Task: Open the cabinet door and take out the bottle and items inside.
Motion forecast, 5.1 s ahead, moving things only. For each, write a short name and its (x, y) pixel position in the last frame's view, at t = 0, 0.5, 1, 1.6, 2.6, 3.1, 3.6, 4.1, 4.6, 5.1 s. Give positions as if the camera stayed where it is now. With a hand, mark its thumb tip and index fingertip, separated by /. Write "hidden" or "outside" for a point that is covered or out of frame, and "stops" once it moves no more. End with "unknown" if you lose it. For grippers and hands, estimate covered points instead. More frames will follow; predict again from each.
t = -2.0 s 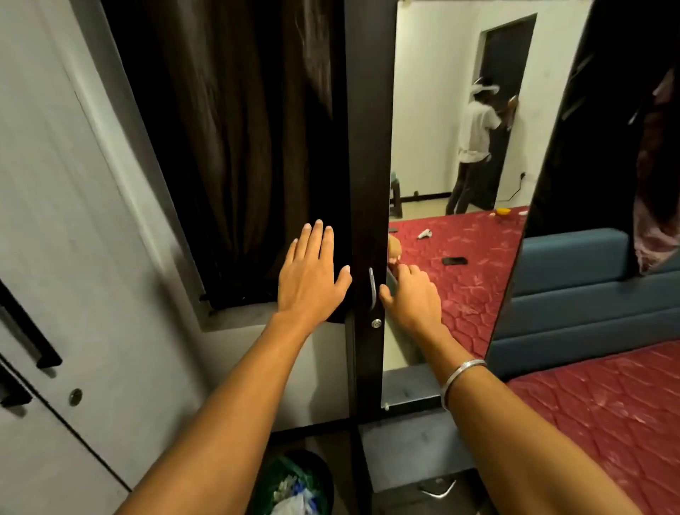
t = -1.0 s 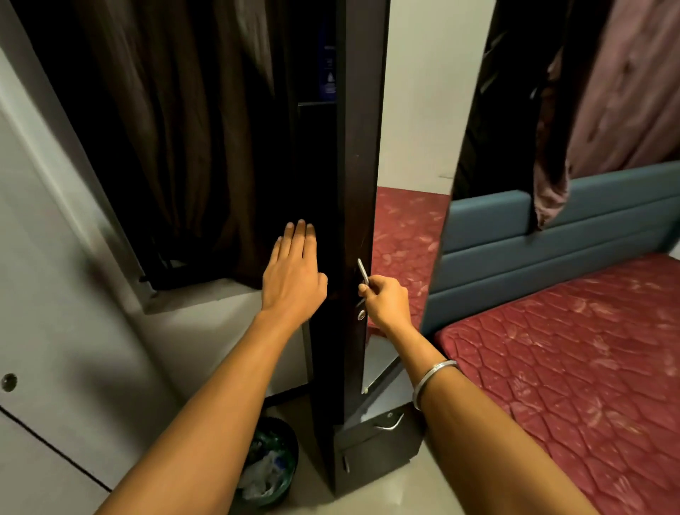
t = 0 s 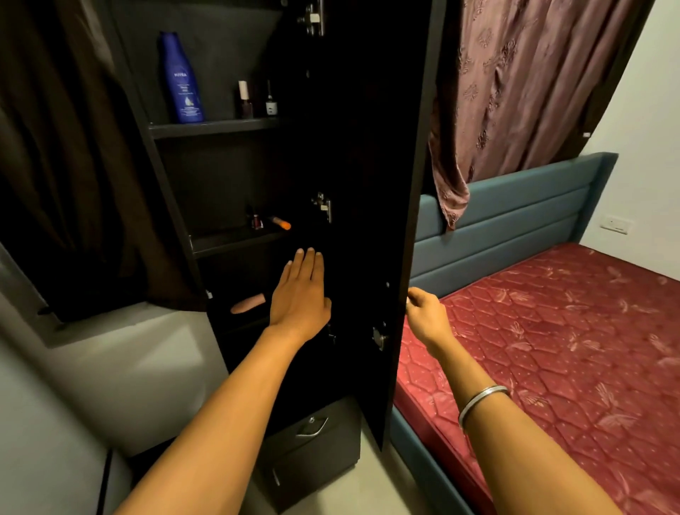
mirrored cabinet door: (382, 207) (386, 208) (389, 205) (366, 131) stops
blue Nivea lotion bottle: (182, 82) (182, 82) (182, 82) (182, 82) (182, 82) (182, 82) (179, 76) (185, 78) (191, 75) (196, 88)
left hand: (327, 291)/(319, 248) (361, 289)/(355, 246) (352, 291)/(345, 249) (251, 293)/(246, 248) (227, 202)/(212, 166) (201, 117)/(172, 78) (195, 84)/(163, 77) (197, 84)/(171, 81) (198, 84)/(179, 83) (169, 104)/(152, 80)
right hand: (404, 301)/(393, 299) (438, 286)/(424, 287) (418, 292)/(433, 276) (313, 288)/(329, 248) (258, 199)/(256, 179) (217, 113)/(218, 95) (240, 79)/(248, 68) (215, 85)/(223, 75) (199, 93)/(200, 82) (200, 112)/(205, 99)

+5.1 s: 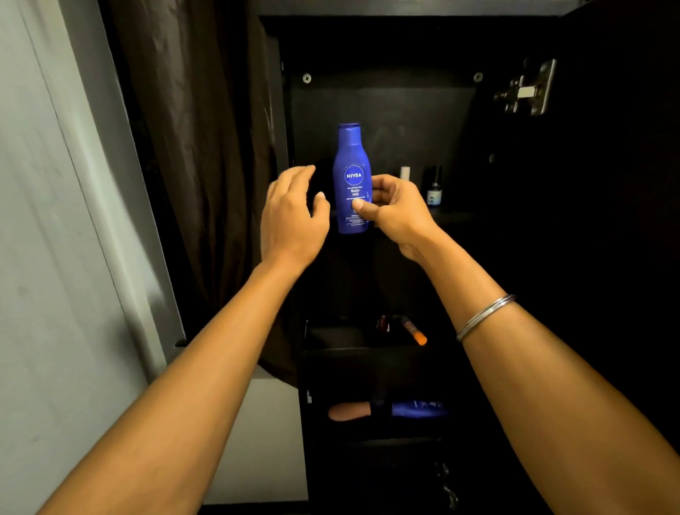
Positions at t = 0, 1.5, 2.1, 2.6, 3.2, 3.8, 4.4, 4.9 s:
blue Nivea lotion bottle: (353, 181) outside outside stops
nail polish with white cap: (405, 176) (405, 176) (405, 176) (405, 176) (405, 176) (404, 183) (401, 182) (393, 345)
small bottle with black cap: (435, 189) (435, 189) (435, 189) (435, 189) (433, 185) (434, 182) (432, 181) (422, 340)
left hand: (318, 195)/(307, 168) (313, 495)/(308, 450) (334, 415)/(328, 371) (355, 242)/(344, 195) (385, 194)/(381, 170) (414, 193)/(395, 175) (409, 196)/(384, 166) (402, 361)/(386, 333)
right hand: (351, 204)/(359, 187) outside (388, 418)/(385, 406) (418, 226)/(420, 219) (433, 185)/(449, 177) (424, 186)/(437, 185) (422, 185)/(438, 179) (409, 342)/(417, 344)

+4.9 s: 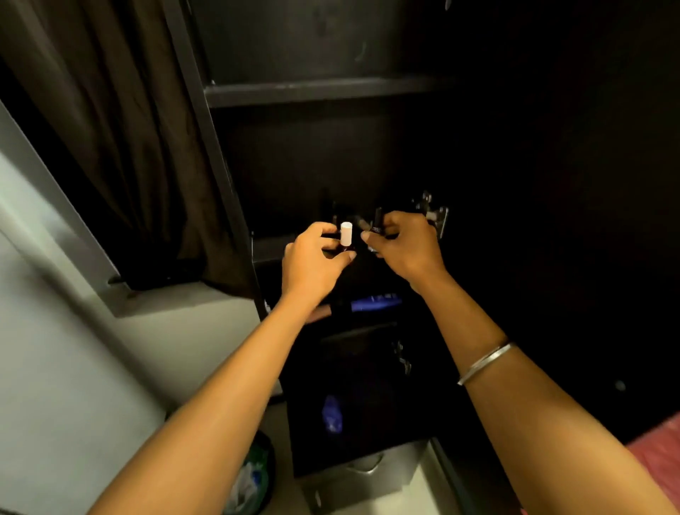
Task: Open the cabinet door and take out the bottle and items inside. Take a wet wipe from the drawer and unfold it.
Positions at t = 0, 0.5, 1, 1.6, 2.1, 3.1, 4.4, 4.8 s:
nail polish with white cap: (346, 238) (352, 347) (367, 407) (367, 420) stops
small bottle with black cap: (376, 228) (376, 349) (385, 404) (381, 418) stops
dark drawer with metal handle: (363, 465) (363, 465) (363, 465) (363, 465) (363, 465) (363, 465) (377, 494) (381, 510)
left hand: (357, 252)/(339, 227) (359, 362)/(347, 344) (372, 410)/(361, 399) (369, 420)/(360, 409) (378, 413)/(369, 394) (354, 440)/(352, 409) outside/(367, 509) outside/(367, 509)
right hand: (363, 233)/(372, 233) (366, 362)/(372, 357) (378, 410)/(382, 402) (379, 419)/(379, 407) (389, 403)/(393, 384) (395, 433)/(399, 416) outside (388, 498)/(386, 497)

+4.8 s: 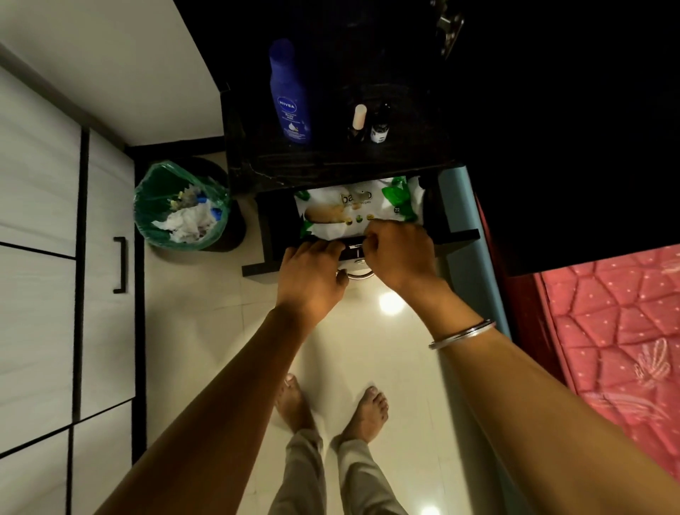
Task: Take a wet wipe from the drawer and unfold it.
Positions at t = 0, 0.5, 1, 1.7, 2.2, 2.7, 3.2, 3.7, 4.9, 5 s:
dark drawer with metal handle: (359, 250) (364, 270) stops
white and green wet wipes pack: (356, 207) (353, 223) (351, 226) (352, 225) (352, 226) (357, 230) (361, 230) (363, 236) (365, 234) (363, 227)
white wet wipe: hidden hidden hidden hidden hidden (358, 215) (365, 215) (376, 213) (378, 213) (383, 211)
left hand: (343, 269)/(339, 246) (343, 283)/(338, 269) (343, 249)/(342, 249) (341, 257)/(329, 250) (341, 256)/(329, 249) (353, 228)/(348, 221) (337, 221)/(345, 215) (356, 222)/(358, 226) (361, 211)/(364, 211) (382, 221)/(373, 220)
right hand: (372, 234)/(369, 235) (367, 223)/(360, 217) (368, 218)/(375, 213) (362, 224)/(358, 225) (375, 203)/(372, 206) (359, 219)/(358, 212) (380, 207)/(375, 206) (388, 188)/(381, 195) (388, 198)/(388, 199) (386, 192)/(379, 196)

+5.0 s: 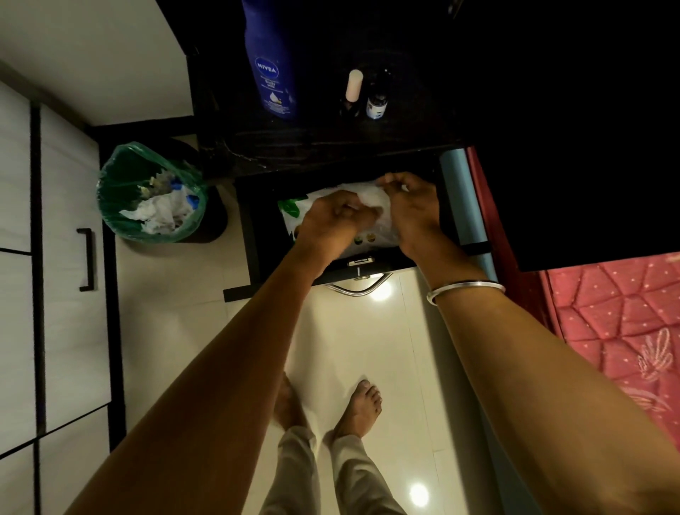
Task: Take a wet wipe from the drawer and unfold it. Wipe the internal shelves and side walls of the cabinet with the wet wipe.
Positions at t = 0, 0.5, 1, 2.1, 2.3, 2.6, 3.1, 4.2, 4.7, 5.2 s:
dark drawer with metal handle: (359, 270) (354, 216) (337, 174) hidden hidden hidden hidden hidden hidden hidden
white and green wet wipes pack: (359, 218) (346, 185) hidden hidden hidden hidden hidden hidden hidden hidden
white wet wipe: (380, 199) (384, 175) (376, 165) hidden hidden hidden hidden hidden hidden hidden
left hand: (381, 211)/(370, 209) (345, 216)/(341, 194) (304, 167)/(302, 136) unknown
right hand: (383, 177)/(376, 182) (370, 171)/(375, 159) (372, 160)/(381, 147) unknown

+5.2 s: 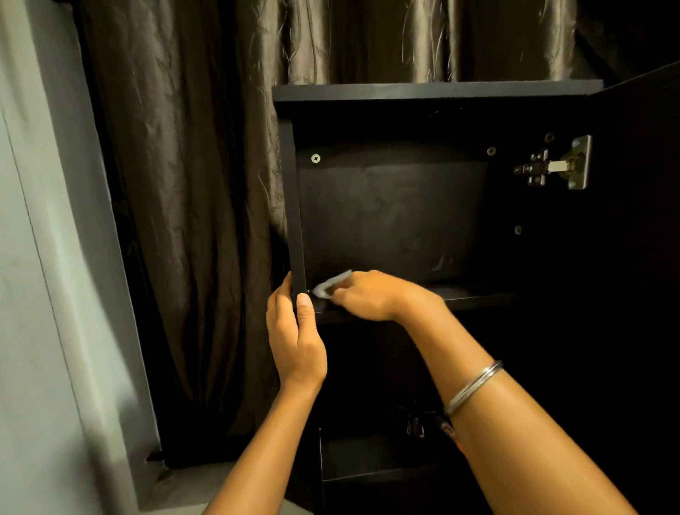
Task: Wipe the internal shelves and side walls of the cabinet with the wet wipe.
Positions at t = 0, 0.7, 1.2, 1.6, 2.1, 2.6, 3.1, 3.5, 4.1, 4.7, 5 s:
white wet wipe: (331, 285) (372, 289) (429, 279) (406, 286) (324, 295) (305, 245) (301, 238) (295, 260) (303, 276) (300, 149) (317, 185)
left hand: (300, 295)/(295, 279) (299, 294)/(298, 280) (300, 294)/(295, 279) (299, 294)/(297, 288) (295, 274)/(291, 263) (288, 258)/(292, 240) (286, 257)/(292, 238) (294, 257)/(298, 241) (290, 270)/(297, 249) (296, 238)/(298, 221) (306, 246)/(299, 241)
right hand: (337, 292)/(327, 289) (402, 292)/(392, 293) (427, 282)/(424, 281) (406, 289)/(396, 289) (337, 290)/(318, 287) (306, 245)/(286, 257) (303, 216)/(287, 226) (289, 237)/(287, 246) (299, 245)/(299, 253) (302, 139)/(290, 152) (307, 185)/(283, 179)

